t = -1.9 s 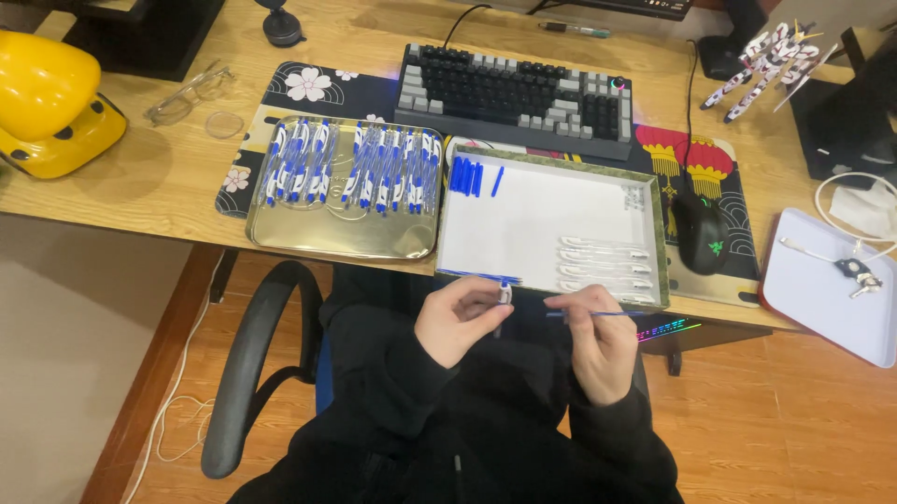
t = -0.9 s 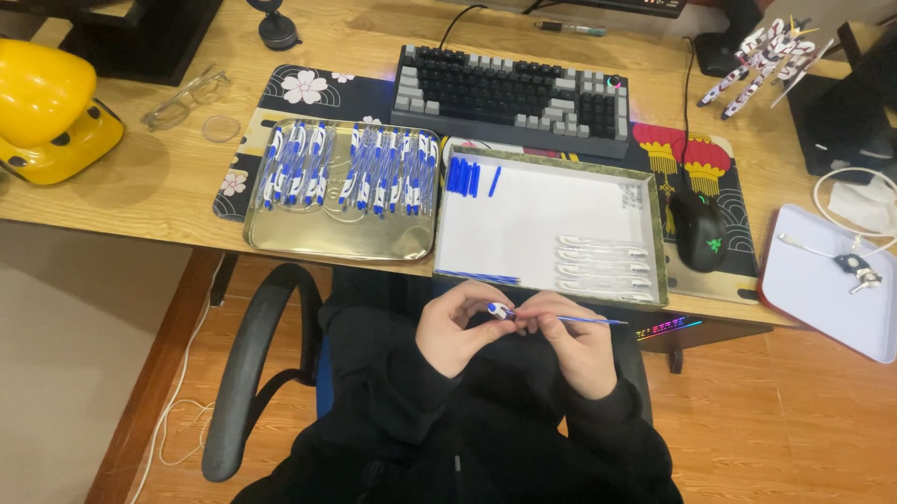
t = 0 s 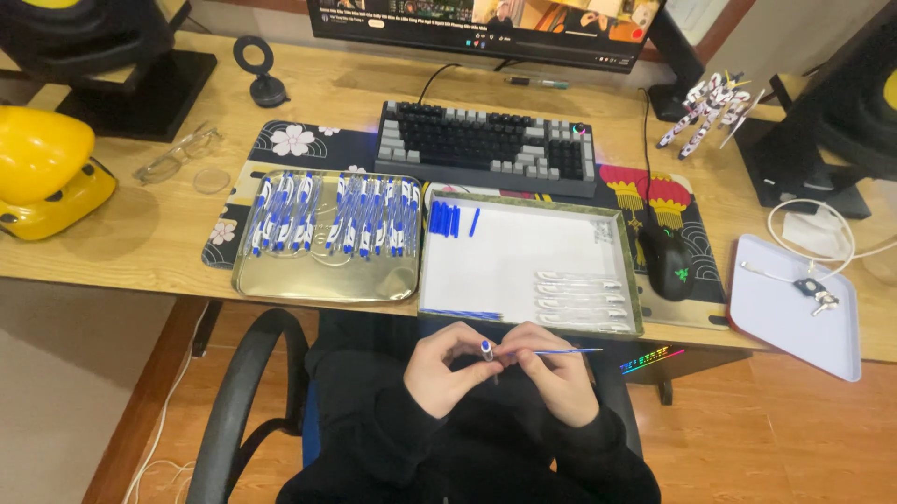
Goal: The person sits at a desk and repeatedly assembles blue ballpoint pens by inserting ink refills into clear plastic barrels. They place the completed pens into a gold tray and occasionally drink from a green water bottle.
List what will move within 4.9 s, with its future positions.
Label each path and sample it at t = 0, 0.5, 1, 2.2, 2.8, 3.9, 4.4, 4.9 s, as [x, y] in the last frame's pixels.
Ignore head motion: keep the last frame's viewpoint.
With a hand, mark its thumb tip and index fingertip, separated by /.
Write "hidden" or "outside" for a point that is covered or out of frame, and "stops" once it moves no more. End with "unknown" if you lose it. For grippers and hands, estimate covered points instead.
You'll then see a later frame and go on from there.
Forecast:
blue ink refill: [558, 351] [549, 341] [547, 317] [483, 247] [490, 322] [632, 210] [574, 240] [631, 206]
clear pen with white clip: [489, 356] [496, 362] [496, 359] [504, 364] [476, 346] [590, 223] [559, 222] [624, 195]
blue pen plunger: [485, 346] [494, 343] [503, 340] [477, 218] stops
blue ink refill: hidden hidden hidden hidden hidden [511, 285] [503, 268] [485, 278]
left hand: [503, 366]/[493, 355] [509, 373]/[488, 362] [496, 362]/[493, 349] [491, 361]/[499, 352] [463, 324]/[464, 310] [481, 313]/[488, 314] [481, 298]/[485, 302] [454, 278]/[451, 274]
right hand: [520, 351]/[496, 355] [511, 343]/[504, 349] [512, 323]/[510, 325] [478, 251]/[472, 238] [478, 321]/[470, 320] [577, 224]/[571, 214] [530, 239]/[524, 237] [615, 220]/[618, 219]

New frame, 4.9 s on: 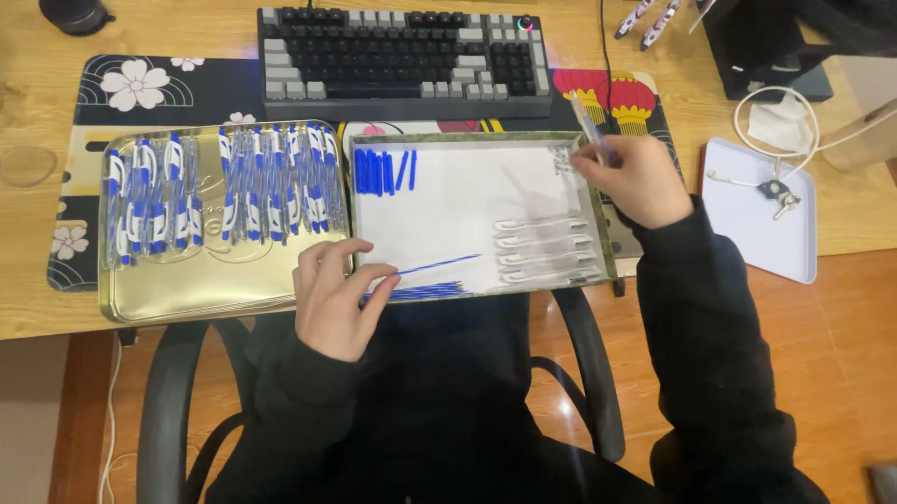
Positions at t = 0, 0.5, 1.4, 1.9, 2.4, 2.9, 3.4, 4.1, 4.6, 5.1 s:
blue ink refill: [598, 144] [575, 139] [601, 188] [606, 201] [564, 263] [536, 161] [560, 152] [573, 145] [612, 192] [624, 157]
clear pen with white clip: [587, 126] [576, 128] [566, 178] [574, 208] [549, 279] stops
blue ink refill: [432, 265] [458, 275] [417, 297] [417, 297] [417, 297] [417, 297] [417, 297] [417, 297] [417, 297] hidden
small metal spring: hidden hidden [512, 160] [512, 160] [512, 160] [539, 163] [565, 166] hidden hidden hidden
left hand: [393, 276]/[388, 271] [456, 310]/[448, 280] [333, 347]/[344, 318] [331, 354]/[340, 324] [329, 355]/[347, 319] [336, 351]/[351, 322] [332, 353]/[345, 324] [335, 357]/[347, 327] [265, 254]/[249, 229] [260, 263]/[245, 254]
right hand: [580, 164]/[582, 161] [576, 155]/[580, 151] [582, 199]/[566, 207] [584, 224]/[582, 212] [574, 276]/[569, 259] [543, 185]/[554, 184] [579, 158]/[595, 171] [586, 161]/[604, 171] [616, 203]/[602, 194] [619, 187]/[637, 156]

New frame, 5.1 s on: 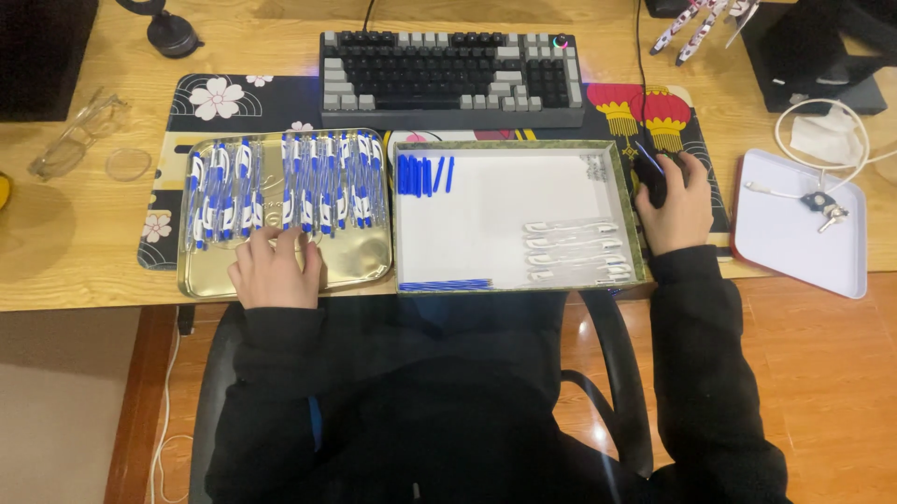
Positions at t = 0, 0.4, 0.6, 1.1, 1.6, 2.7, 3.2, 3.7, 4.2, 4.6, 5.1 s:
blue ink refill: [649, 158] [682, 160] [669, 159] [670, 154] [672, 161] [538, 286] [521, 274] [546, 326] [521, 345] [540, 326] [542, 302]
black computer mouse: [653, 174] [674, 174] [666, 173] [666, 170] [669, 168] [670, 188] stops
clear pen with white clip: [287, 181] [287, 181] [287, 181] [281, 186] [261, 209] [451, 304] [443, 298] [444, 321] [455, 303] [465, 315] [474, 320]
blue pen plunger: hidden hidden hidden [277, 234] hidden [369, 298] [370, 302] [403, 301] [425, 306] [447, 329] [465, 326]
left hand: [307, 244]/[295, 235] [294, 229]/[274, 211] [291, 225]/[274, 217] [285, 238]/[265, 220] [243, 248]/[235, 236] [377, 289]/[377, 272] [387, 294]/[385, 267] [435, 302]/[444, 283] [456, 301]/[465, 284] [476, 321]/[473, 303] [484, 331]/[475, 311]
right hand: [645, 187]/[662, 157] [666, 187]/[688, 159] [658, 183]/[678, 155] [659, 180]/[677, 153] [664, 172]/[682, 147] [532, 294]/[490, 298] [515, 287]/[504, 335] [518, 309]/[496, 311] [474, 319]/[464, 317] [492, 314]/[477, 318] [524, 290]/[494, 310]

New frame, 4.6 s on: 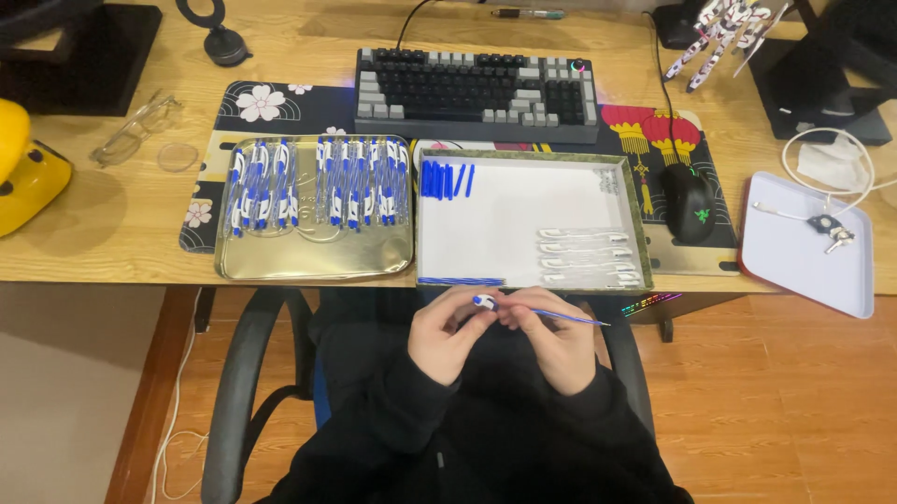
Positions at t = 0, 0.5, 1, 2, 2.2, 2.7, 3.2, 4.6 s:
blue ink refill: [558, 315] [560, 294] [572, 316] [415, 177] [420, 172] [486, 265] [525, 262] [556, 231]
clear pen with white clip: [488, 302] [495, 309] [505, 321] [518, 335] [519, 337] [474, 318] [500, 269] [530, 199]
blue pen plunger: [478, 300] [498, 301] [521, 316] [437, 186] [447, 186] stops
blue ink refill: hidden hidden hidden hidden hidden hidden [505, 270] [490, 260]
left hand: [498, 310]/[495, 293] [504, 320]/[497, 301] [510, 331]/[508, 315] [515, 344]/[524, 326] [515, 346]/[524, 329] [472, 314]/[475, 285] [456, 287]/[455, 273] [457, 293]/[461, 283]
right hand: [514, 302]/[499, 306] [544, 281]/[514, 301] [520, 306]/[516, 298] [431, 188]/[423, 177] [431, 189]/[424, 170] [460, 277]/[451, 264] [510, 277]/[507, 258] [503, 230]/[497, 224]

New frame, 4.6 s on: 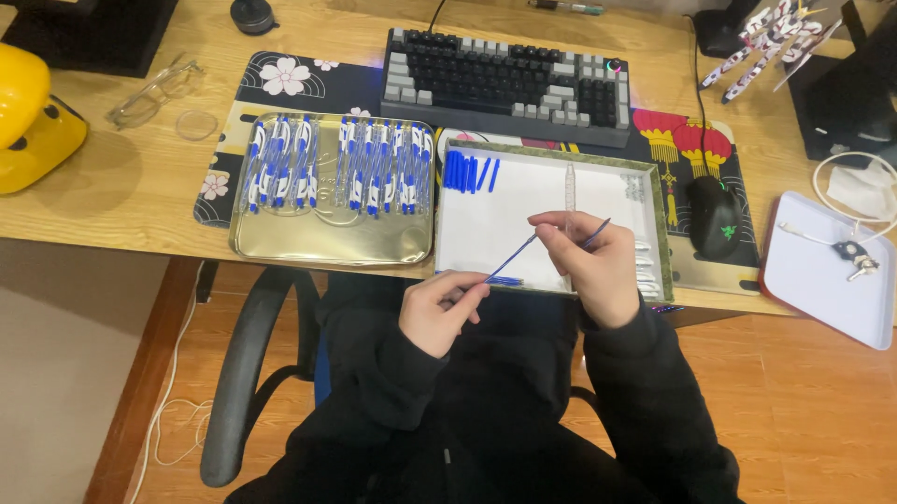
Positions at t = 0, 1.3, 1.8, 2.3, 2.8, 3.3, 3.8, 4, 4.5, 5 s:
blue ink refill: [594, 234] [644, 169] [642, 169] [645, 166] [633, 216] [642, 216] [659, 220] [633, 240] [621, 248] [681, 211]
clear pen with white clip: [569, 199] [644, 155] [641, 157] [643, 152] [604, 196] [613, 215] [624, 220] [620, 257] [613, 269] [652, 211]
blue ink refill: [513, 256] [505, 280] [506, 280] [483, 278] stops
left hand: [483, 288]/[487, 278] [500, 302]/[489, 285] [500, 302]/[493, 283] [521, 343]/[524, 333] [436, 301]/[434, 282] [435, 297]/[434, 296] [443, 299]/[434, 296] [445, 291]/[439, 275] [447, 294]/[438, 290] [452, 294]/[442, 291]
right hand: [538, 229]/[532, 221] [649, 182]/[656, 175] [649, 181]/[654, 171] [651, 178]/[657, 166] [619, 223]/[629, 208] [631, 231]/[631, 223] [642, 237]/[643, 229] [629, 264]/[634, 256] [620, 272]/[623, 264] [651, 210]/[635, 207]

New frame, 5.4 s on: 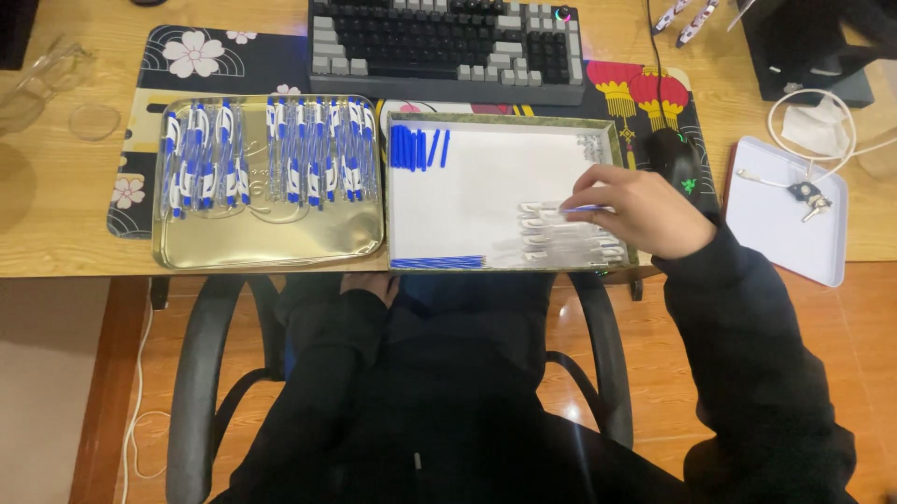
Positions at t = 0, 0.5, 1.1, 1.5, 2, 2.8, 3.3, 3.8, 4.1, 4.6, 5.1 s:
blue ink refill: [586, 210] [561, 226] [590, 231] [610, 239] [640, 252] [512, 323] [545, 297] [547, 290] [545, 294] [553, 318] [467, 147]
clear pen with white clip: [583, 227] [561, 251] [567, 248] [567, 248] [567, 248] [567, 248] [567, 248] [567, 248] [567, 248] [567, 248] hidden
clear pen with white clip: [292, 153] [292, 153] [292, 153] [287, 156] [248, 201] [440, 267] [465, 306] [475, 298] [474, 296] [478, 302] [486, 305]
blue pen plunger: hidden hidden hidden hidden [200, 223] [415, 263] [463, 318] [483, 293] [490, 292] [502, 304] [450, 155]
left hand: [405, 277]/[402, 273] [406, 277]/[399, 275] [481, 357]/[487, 356] [292, 191]/[278, 176] [223, 210]/[205, 206] [443, 273]/[434, 254] [484, 305]/[481, 291] [485, 314]/[470, 302] [478, 311]/[469, 303] [479, 309]/[468, 303] [483, 320]/[486, 306]
right hand: [571, 215]/[565, 210] [558, 246]/[566, 237] [574, 243]/[569, 229] [610, 286]/[594, 278] [613, 253]/[578, 242] [477, 299]/[463, 283] [512, 295]/[480, 299] [516, 285]/[493, 281] [487, 298]/[489, 286] [498, 304]/[494, 297] [455, 168]/[445, 151]

